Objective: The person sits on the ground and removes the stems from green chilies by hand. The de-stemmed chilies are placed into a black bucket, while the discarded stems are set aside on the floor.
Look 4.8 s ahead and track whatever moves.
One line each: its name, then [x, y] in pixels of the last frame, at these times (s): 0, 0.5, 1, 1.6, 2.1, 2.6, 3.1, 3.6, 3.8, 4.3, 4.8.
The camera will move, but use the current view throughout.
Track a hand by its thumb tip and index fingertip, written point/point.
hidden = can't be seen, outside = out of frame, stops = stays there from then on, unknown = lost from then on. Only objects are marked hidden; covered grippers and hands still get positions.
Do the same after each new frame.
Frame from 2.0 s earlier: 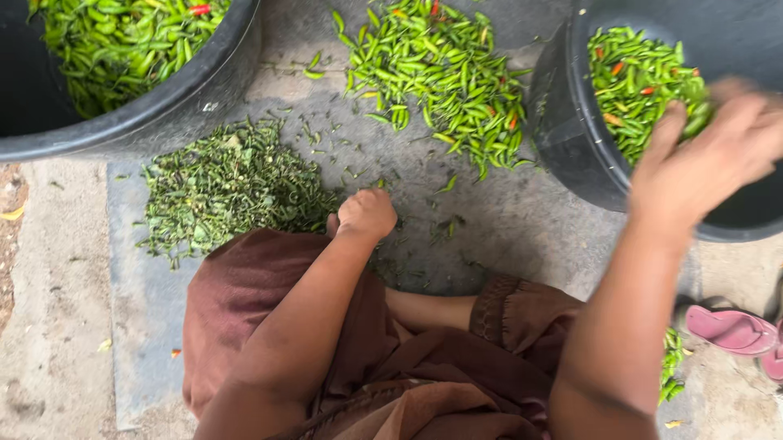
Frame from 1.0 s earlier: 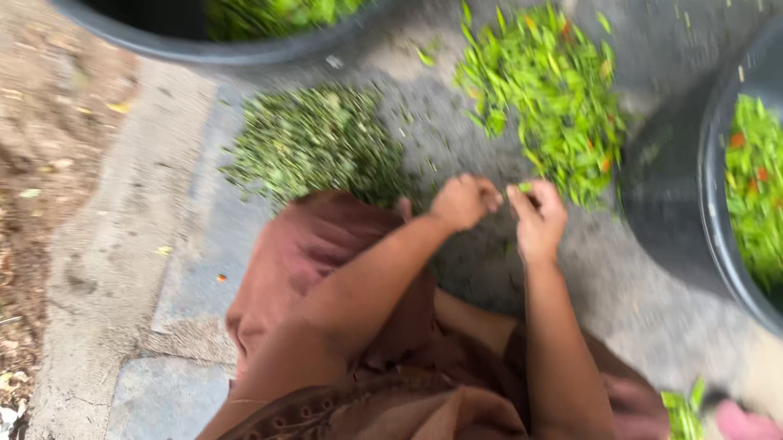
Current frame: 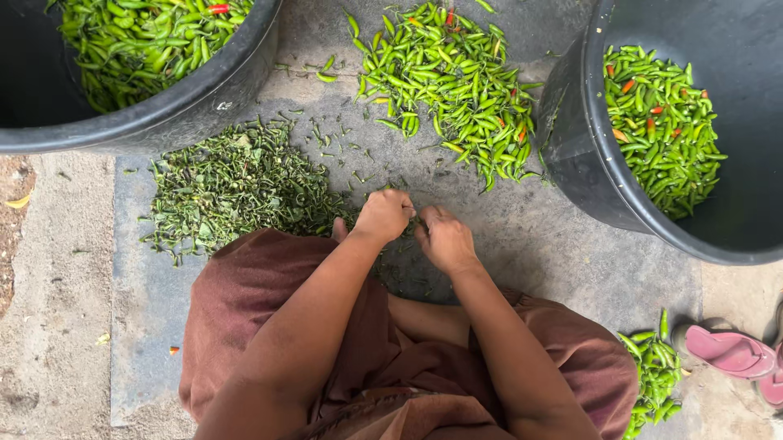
loose cluster of green chilies: hidden hidden [474, 141] [477, 130] [439, 182] stops
handful of green chilies: hidden hidden hidden hidden hidden [436, 202] [444, 205] [441, 202] [477, 208] [446, 209] [453, 217]
left hand: [414, 211]/[410, 208] [424, 203]/[425, 204] [412, 201]/[396, 176] [412, 200]/[402, 185] [405, 196]/[395, 183] [397, 209]/[393, 191] [426, 215]/[427, 204] [428, 209]/[427, 206] [421, 199]/[424, 199] [395, 212]/[403, 194] [407, 212]/[392, 206]
right hand: [419, 230]/[425, 218] [444, 206]/[446, 196] [376, 226]/[376, 207] [479, 150]/[479, 111] [497, 194]/[490, 178] [444, 221]/[432, 208] [448, 202]/[451, 196] [449, 195]/[447, 190] [463, 197]/[465, 194] [429, 210]/[429, 205] [444, 198]/[442, 198]

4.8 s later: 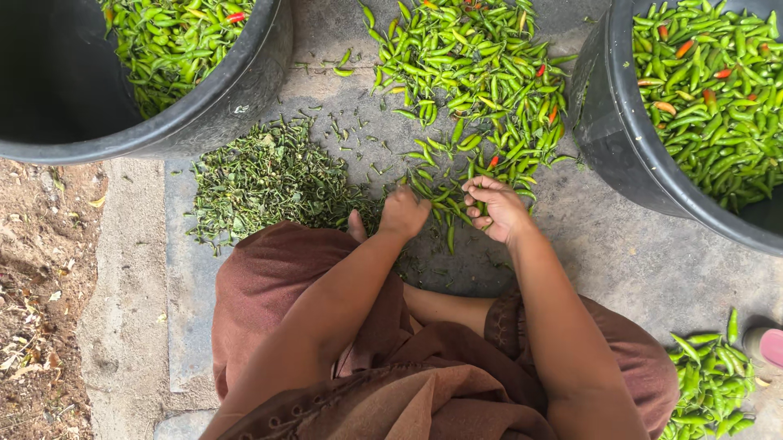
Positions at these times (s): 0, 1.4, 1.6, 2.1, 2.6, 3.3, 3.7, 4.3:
handful of green chilies: [480, 205] [419, 235] [431, 223] [455, 223] [478, 218] [466, 215] [444, 210] [442, 212]
left hand: [432, 202]/[418, 196] [407, 212]/[410, 209] [406, 202]/[410, 203] [324, 169]/[297, 150] [420, 212]/[428, 197] [434, 205]/[430, 189] [410, 174]/[405, 171] [393, 189]/[385, 177]
right hand: [469, 186]/[467, 186] [415, 221]/[412, 224] [416, 230]/[420, 225] [445, 229]/[443, 217] [476, 201]/[476, 198] [449, 220]/[453, 216] [432, 213]/[434, 206] [433, 209]/[430, 207]

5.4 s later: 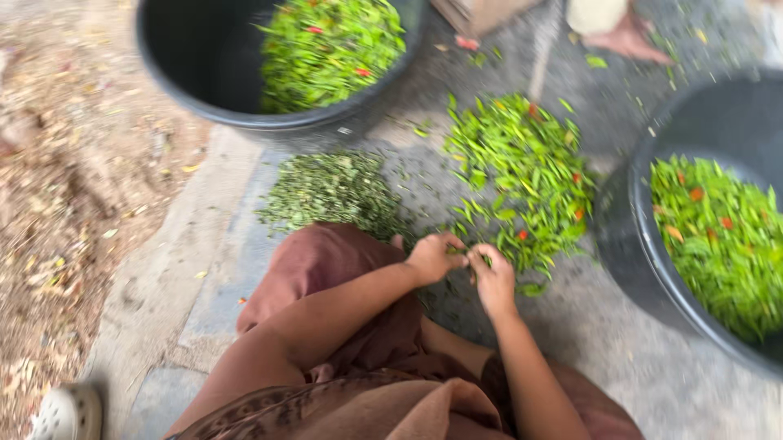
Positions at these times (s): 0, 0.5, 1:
handful of green chilies: [480, 263] [476, 264] [448, 284]
left hand: [467, 263]/[460, 246] [463, 275]/[462, 246] [436, 286]/[452, 261]
right hand: [470, 253]/[470, 256] [466, 264]/[465, 262] [446, 288]/[445, 280]

